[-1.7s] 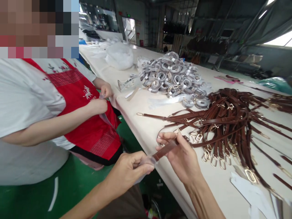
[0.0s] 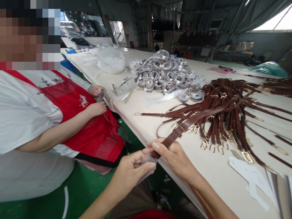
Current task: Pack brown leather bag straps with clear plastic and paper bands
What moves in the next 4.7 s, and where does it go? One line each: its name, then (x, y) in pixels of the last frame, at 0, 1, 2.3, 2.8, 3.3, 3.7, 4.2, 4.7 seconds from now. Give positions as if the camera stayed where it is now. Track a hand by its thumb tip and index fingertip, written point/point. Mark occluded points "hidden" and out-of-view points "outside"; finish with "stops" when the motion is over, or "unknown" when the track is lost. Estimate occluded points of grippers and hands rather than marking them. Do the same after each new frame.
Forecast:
brown leather strap with gold clasps: (180, 130) (201, 108) hidden hidden (173, 142) (172, 137) (177, 141) (183, 145)
clear plastic sleeve: (147, 163) (155, 133) hidden hidden (166, 163) (157, 152) (159, 155) (158, 155)
left hand: (155, 165)/(152, 165) (158, 135)/(155, 143) unknown
right hand: (155, 141)/(149, 147) (184, 103)/(171, 104) unknown

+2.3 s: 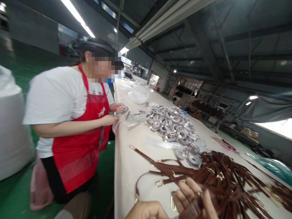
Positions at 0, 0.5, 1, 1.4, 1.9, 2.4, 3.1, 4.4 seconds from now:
brown leather strap with gold clasps: hidden hidden (153, 202) (154, 196) (157, 203) (160, 214) (164, 209) outside
clear plastic sleeve: hidden hidden outside (131, 207) (130, 214) (128, 214) outside outside

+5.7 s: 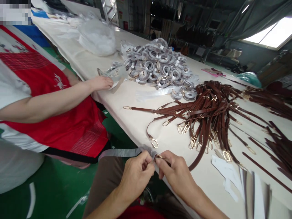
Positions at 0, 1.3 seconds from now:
brown leather strap with gold clasps: (157, 158) (162, 167)
clear plastic sleeve: (129, 153) (154, 165)
left hand: (151, 163)/(149, 170) (154, 170)/(152, 177)
right hand: (157, 158)/(157, 165) (170, 169)/(160, 149)

